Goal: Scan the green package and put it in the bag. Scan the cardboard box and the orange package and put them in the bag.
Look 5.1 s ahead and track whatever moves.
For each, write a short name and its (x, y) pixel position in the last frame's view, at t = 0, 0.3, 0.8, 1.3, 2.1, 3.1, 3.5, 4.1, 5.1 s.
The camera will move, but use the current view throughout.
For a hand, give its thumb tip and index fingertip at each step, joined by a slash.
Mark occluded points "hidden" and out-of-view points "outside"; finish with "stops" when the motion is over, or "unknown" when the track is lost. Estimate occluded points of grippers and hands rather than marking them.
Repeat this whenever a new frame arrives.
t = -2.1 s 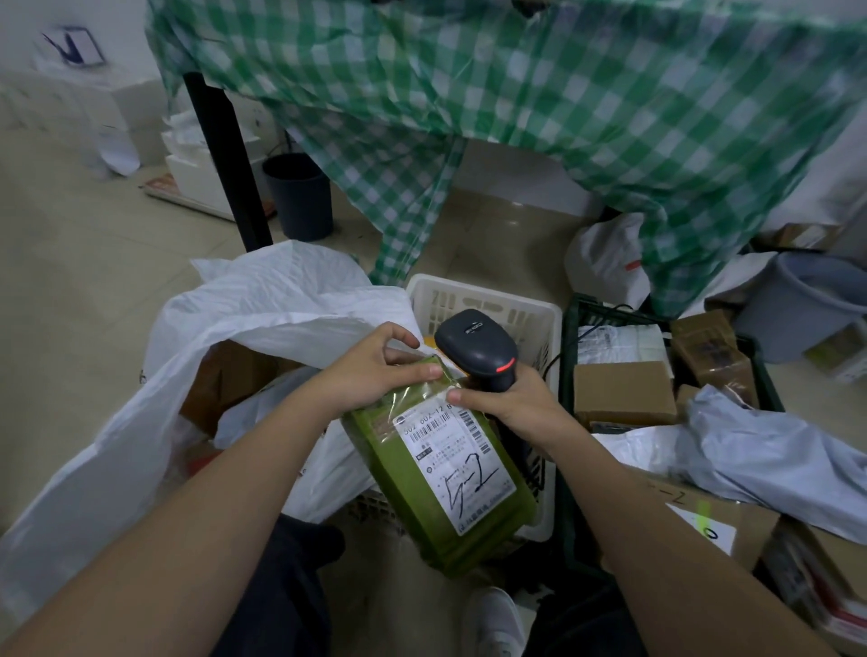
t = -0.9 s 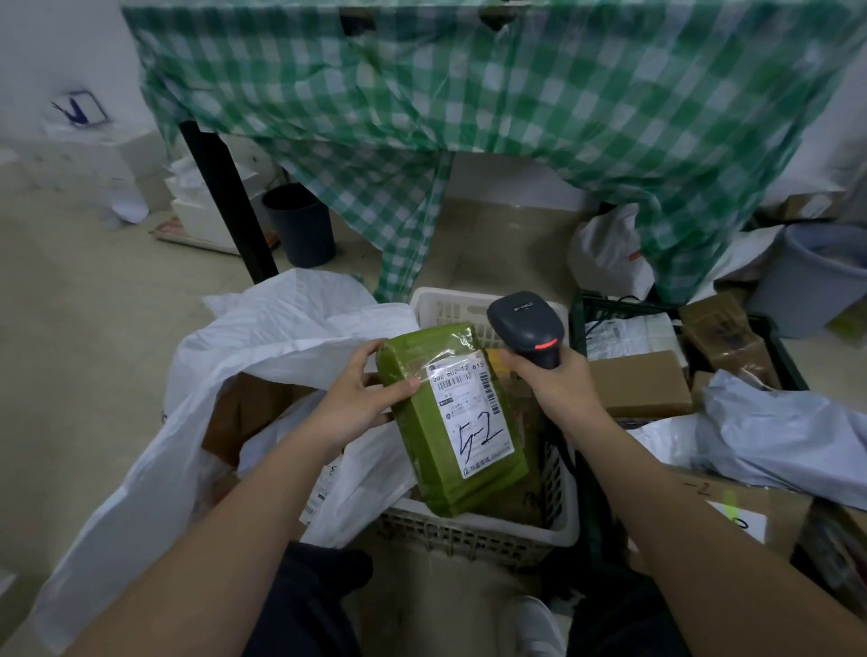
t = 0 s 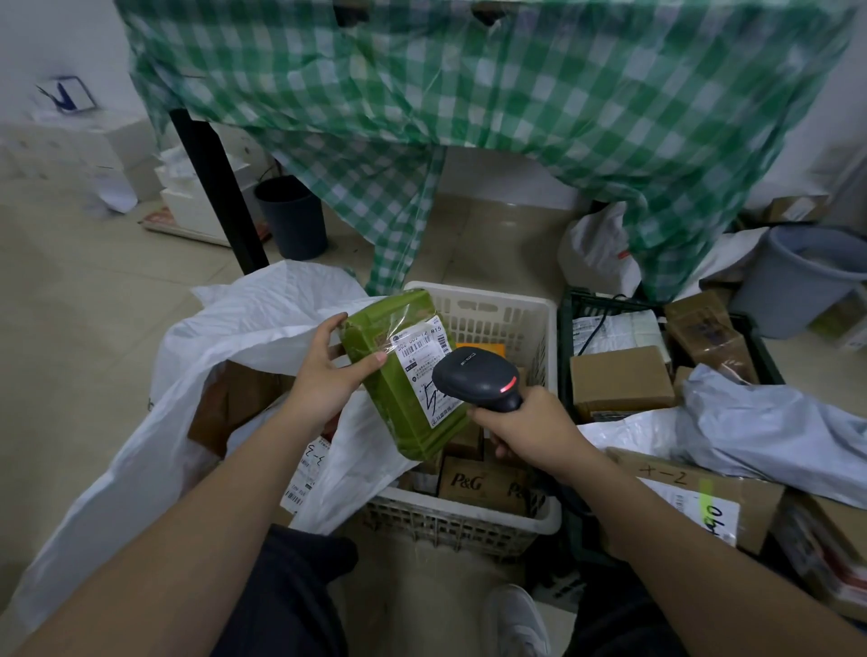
green package: (408, 373) (392, 385) (274, 363) (261, 333) (247, 368) stops
black barcode scanner: (477, 378) (480, 349) (393, 317) (356, 284) (286, 175) (280, 175) (384, 234) (511, 380) (530, 320)
large white woven sack: (230, 406) (230, 406) (230, 406) (263, 386) (202, 376) (239, 362) (242, 396) (218, 404) (218, 404)
printed cardboard box with blue-marked label: hidden hidden hidden hidden hidden hidden (394, 426) (446, 428) (470, 428)
left hand: (385, 353)/(349, 311) (368, 357)/(336, 303) (252, 379)/(224, 302) (235, 341)/(200, 280) (207, 315)/(236, 290) (123, 221)/(133, 189) (232, 256)/(226, 205) (438, 429)/(438, 427) (461, 437)/(462, 384)
right hand: (468, 412)/(487, 423) (466, 383)/(482, 397) (382, 356)/(395, 360) (353, 323)/(360, 310) (281, 216)/(292, 205) (284, 219)/(286, 201) (387, 280)/(395, 267) (513, 410)/(524, 415) (518, 349)/(527, 350)

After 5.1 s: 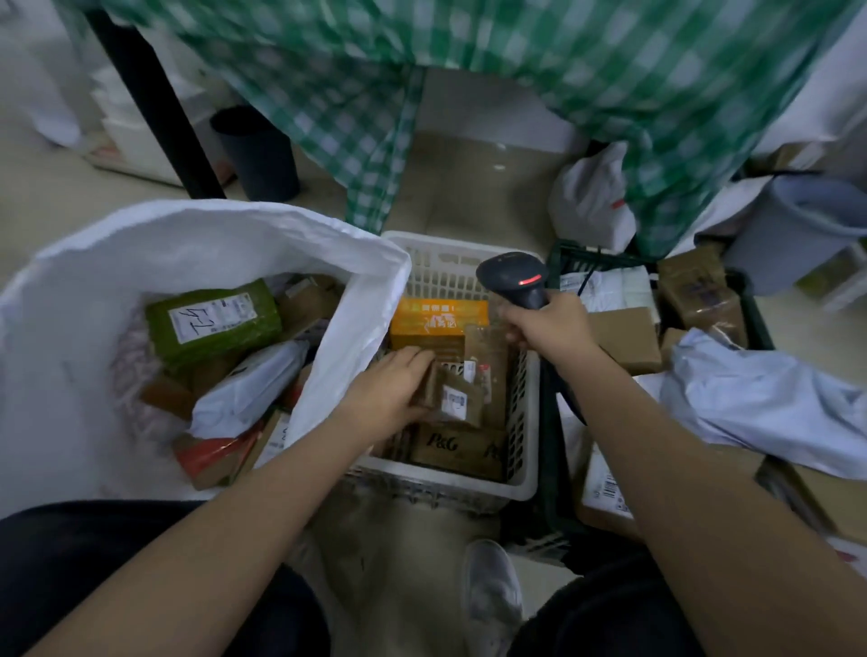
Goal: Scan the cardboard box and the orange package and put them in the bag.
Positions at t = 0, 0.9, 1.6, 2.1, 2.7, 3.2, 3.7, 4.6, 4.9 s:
black barcode scanner: (513, 278) (449, 281) (505, 261) (486, 295) (436, 379) (436, 374) (395, 311) (317, 199) (328, 171)
large white woven sack: (196, 359) (196, 359) (196, 359) (196, 359) (196, 359) (196, 359) (196, 359) (174, 378) (139, 400)
printed cardboard box with blue-marked label: (444, 396) (378, 394) (406, 327) (380, 353) (366, 380) (364, 378) (271, 369) (209, 296) (229, 355)
left hand: (435, 405)/(437, 347) (368, 348)/(342, 296) (376, 322)/(353, 307) (346, 373)/(334, 324) (339, 399)/(334, 347) (335, 399)/(327, 344) (228, 391)/(223, 323) (154, 316)/(145, 258) (177, 365)/(176, 314)
right hand: (499, 310)/(509, 311) (429, 334)/(441, 313) (453, 295)/(463, 284) (459, 326)/(475, 320) (447, 421)/(455, 407) (448, 415)/(468, 413) (396, 351)/(407, 347) (296, 240)/(321, 212) (304, 221)/(328, 185)

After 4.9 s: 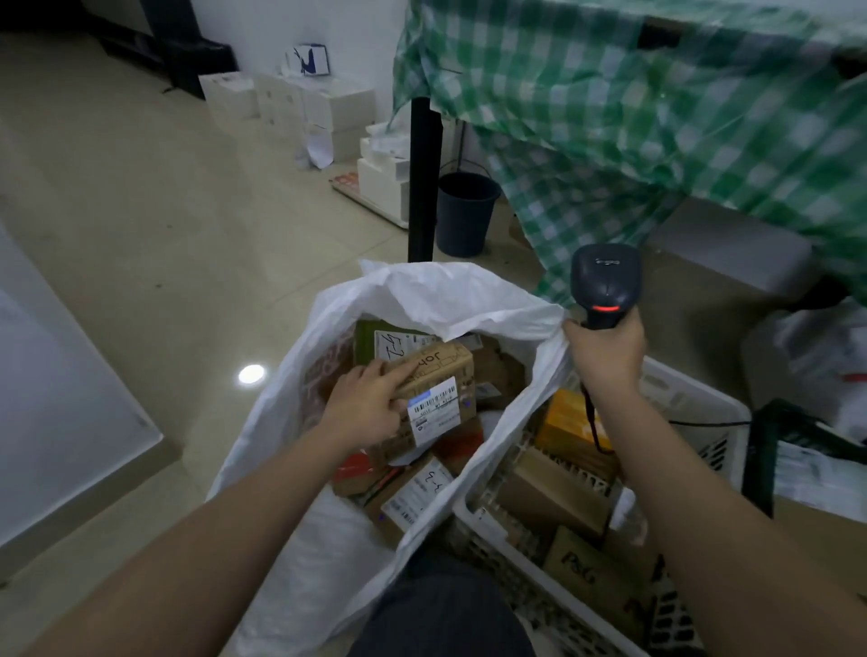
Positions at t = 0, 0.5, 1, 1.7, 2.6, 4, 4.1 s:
black barcode scanner: (606, 282) (623, 311) (776, 444) (793, 423) outside (692, 573) (703, 571)
large white woven sack: (393, 427) (390, 422) (355, 383) stops
printed cardboard box with blue-marked label: (427, 396) (460, 434) stops
long cardboard box with white label: (652, 532) (652, 532) (652, 532) (656, 512) (732, 486) (608, 605) (612, 612)
left hand: (405, 397)/(417, 353) (455, 375)/(454, 383) (667, 447)/(656, 455) (702, 472)/(653, 434) (770, 496)/(705, 406) outside/(565, 580) outside/(584, 596)
right hand: (565, 317)/(596, 291) (589, 348)/(617, 321) (748, 483)/(769, 483) (773, 437)/(772, 455) outside (667, 601)/(660, 608) (680, 595)/(672, 600)

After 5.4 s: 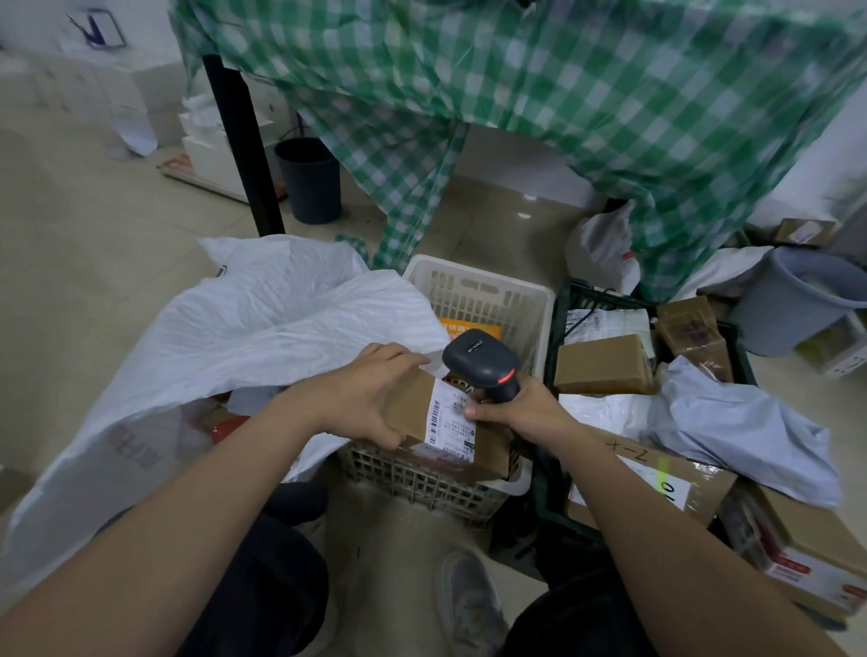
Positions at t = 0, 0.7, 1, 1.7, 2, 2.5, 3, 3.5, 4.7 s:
black barcode scanner: (481, 363) (487, 368) (488, 373) (502, 337) (487, 358) (473, 359) (443, 327) (360, 357) (427, 348)
long cardboard box with white label: (447, 423) (443, 411) (445, 410) (418, 339) (414, 341) (409, 335) (390, 370) (349, 386) (405, 383)
left hand: (404, 438)/(429, 353) (430, 413)/(397, 343) (421, 380)/(400, 338) (387, 316)/(379, 277) (386, 315)/(377, 278) (376, 311)/(367, 276) (329, 325)/(327, 289) (272, 336)/(266, 315) (301, 417)/(298, 368)
right hand: (467, 416)/(476, 399) (462, 415)/(479, 394) (464, 415)/(483, 395) (489, 368)/(496, 361) (483, 393)/(500, 399) (479, 397)/(495, 400) (418, 370)/(437, 354) (334, 428)/(365, 359) (400, 409)/(430, 355)

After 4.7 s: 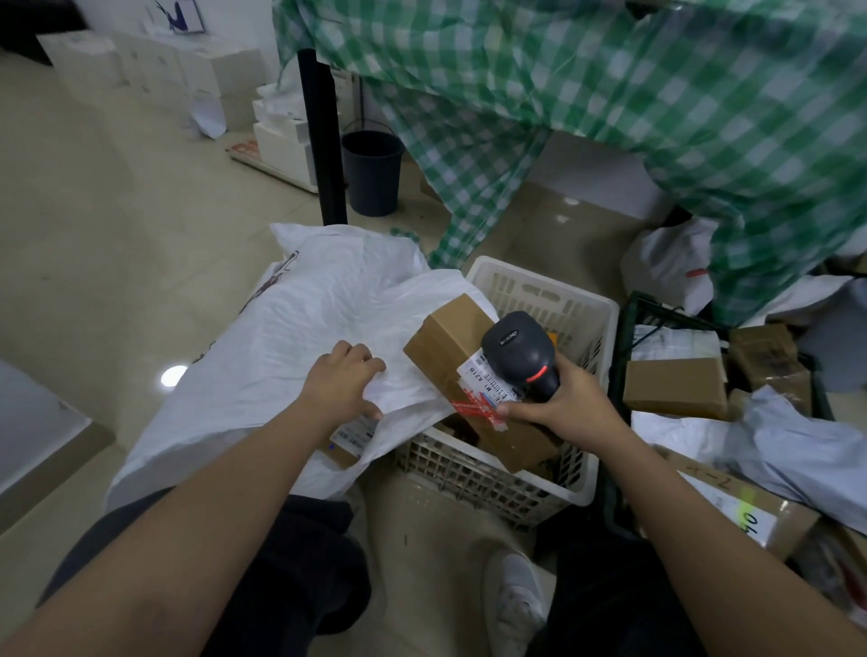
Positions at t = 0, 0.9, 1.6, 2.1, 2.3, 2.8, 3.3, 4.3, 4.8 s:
black barcode scanner: (522, 354) (451, 314) (425, 229) (585, 287) (602, 294) (557, 294) (553, 291) (616, 274) (635, 309)
large white woven sack: (305, 359) (335, 372) (336, 341) (320, 319) (322, 318) (337, 298) (310, 315) stops
long cardboard box with white label: (477, 383) (422, 350) (346, 291) stops
taped cardboard box with yellow-marked label: hidden hidden (481, 398) (481, 398) (481, 398) (481, 398) (489, 396) (534, 349) (544, 350)
left hand: (384, 407)/(382, 359) (323, 177)/(329, 178) (298, 156)/(306, 156) (461, 225)/(469, 214) (516, 302)/(523, 289) (413, 330)/(415, 308) (499, 374)/(499, 345) (534, 366)/(522, 308) (521, 384)/(528, 301)
right hand: (495, 411)/(520, 360) (426, 370)/(449, 326) (411, 263)/(421, 250) (562, 318)/(577, 312) (581, 317)/(592, 322) (544, 309)/(553, 324) (537, 299)/(543, 315) (595, 279)/(600, 299) (603, 317)/(612, 327)

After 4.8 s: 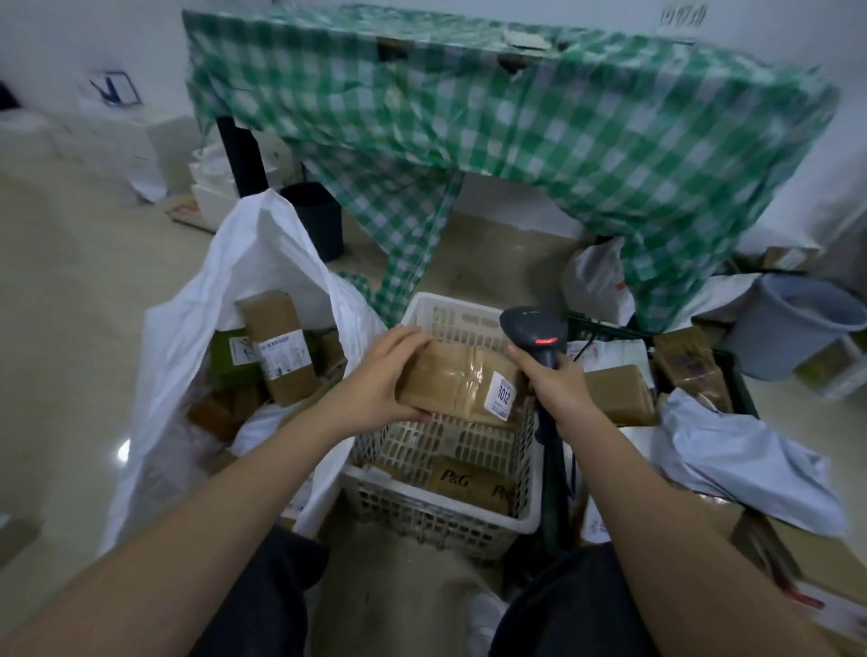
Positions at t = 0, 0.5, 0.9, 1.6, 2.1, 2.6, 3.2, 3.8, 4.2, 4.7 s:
black barcode scanner: (534, 333) (539, 318) (522, 312) (491, 336) (495, 357) (493, 354) (445, 310) (415, 309) (440, 320) (540, 350)
taped cardboard box with yellow-marked label: (461, 382) (445, 351) (422, 322) (417, 336) (414, 330) (415, 330) (321, 322) (306, 328) (318, 334) (318, 334)
left hand: (435, 420)/(435, 337) (433, 388)/(412, 293) (422, 309)/(351, 288) (399, 357)/(368, 327) (406, 355)/(368, 321) (405, 355)/(369, 321) (300, 342)/(269, 304) (288, 318)/(271, 299) (302, 326)/(295, 315) (455, 380)/(447, 366)
right hand: (506, 345)/(518, 353) (500, 334)/(510, 336) (481, 340)/(492, 333) (476, 362)/(485, 363) (485, 387)/(499, 398) (485, 382)/(502, 399) (425, 338)/(437, 352) (402, 332)/(416, 352) (426, 344)/(437, 355) (525, 375)/(536, 386)

